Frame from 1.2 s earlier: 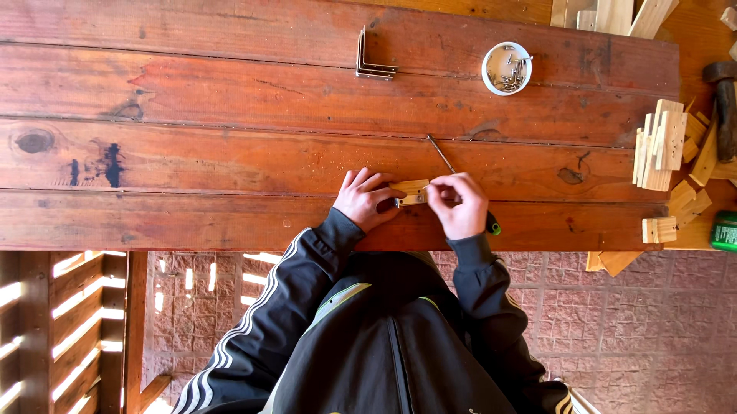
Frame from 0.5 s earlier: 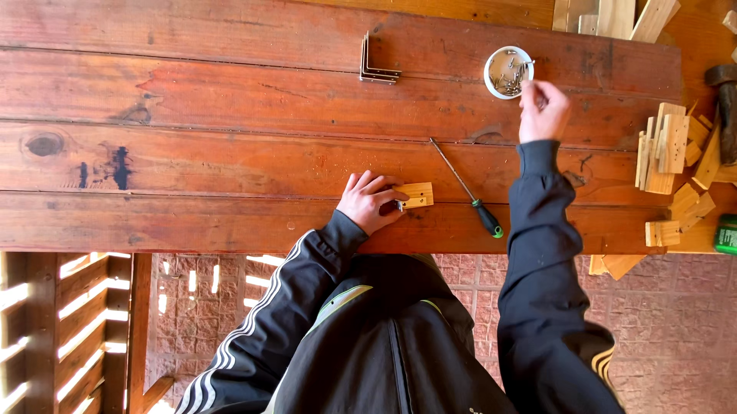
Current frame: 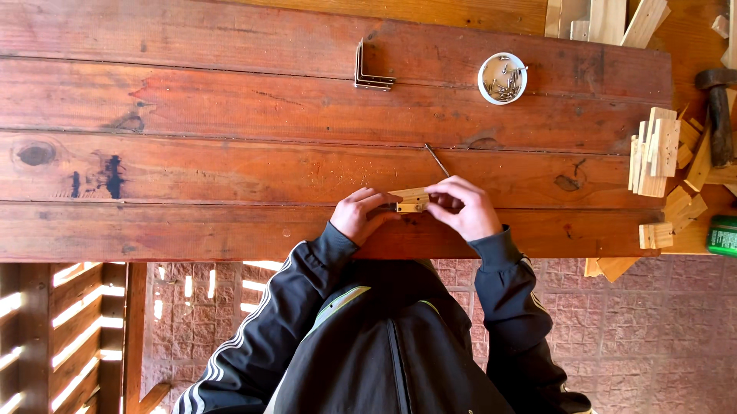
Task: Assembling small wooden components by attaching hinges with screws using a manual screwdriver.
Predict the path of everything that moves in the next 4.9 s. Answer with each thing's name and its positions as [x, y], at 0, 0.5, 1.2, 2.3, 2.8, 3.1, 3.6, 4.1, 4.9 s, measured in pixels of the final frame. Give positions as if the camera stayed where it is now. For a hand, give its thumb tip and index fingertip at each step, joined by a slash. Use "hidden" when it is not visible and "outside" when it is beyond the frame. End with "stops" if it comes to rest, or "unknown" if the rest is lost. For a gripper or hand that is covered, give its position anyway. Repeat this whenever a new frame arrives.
small wooden block with holes: [410, 199] [405, 203] [405, 203] [405, 203] [408, 214] [415, 222] [417, 235] [424, 239] [531, 213]
metal L-shaped bracket: [408, 207] [382, 182] [355, 106] [357, 95] stops
left hand: [400, 216]/[399, 200] [372, 168]/[369, 161] [349, 119]/[336, 73] [383, 204]/[381, 166] [390, 228]/[399, 179] [400, 238]/[397, 195] [401, 257]/[400, 217] [407, 260]/[404, 223] [501, 230]/[496, 200]
right hand: [428, 205]/[424, 191] [402, 184]/[400, 184] [378, 108]/[378, 104] [424, 177]/[423, 160] [422, 230]/[424, 202] [424, 237]/[432, 209] [425, 252]/[436, 216] [431, 254]/[440, 227] [526, 233]/[542, 210]

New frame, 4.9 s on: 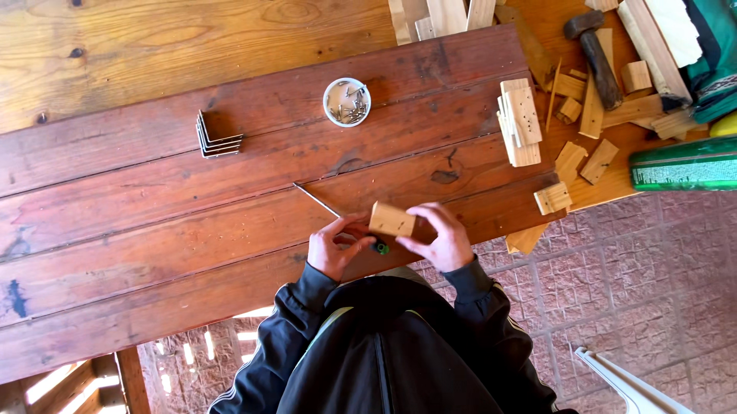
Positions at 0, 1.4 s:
small wooden block with holes: [391, 220] [527, 113]
left hand: [375, 242]/[366, 215] [350, 228]/[349, 226]
right hand: [400, 237]/[408, 212] [512, 129]/[542, 118]

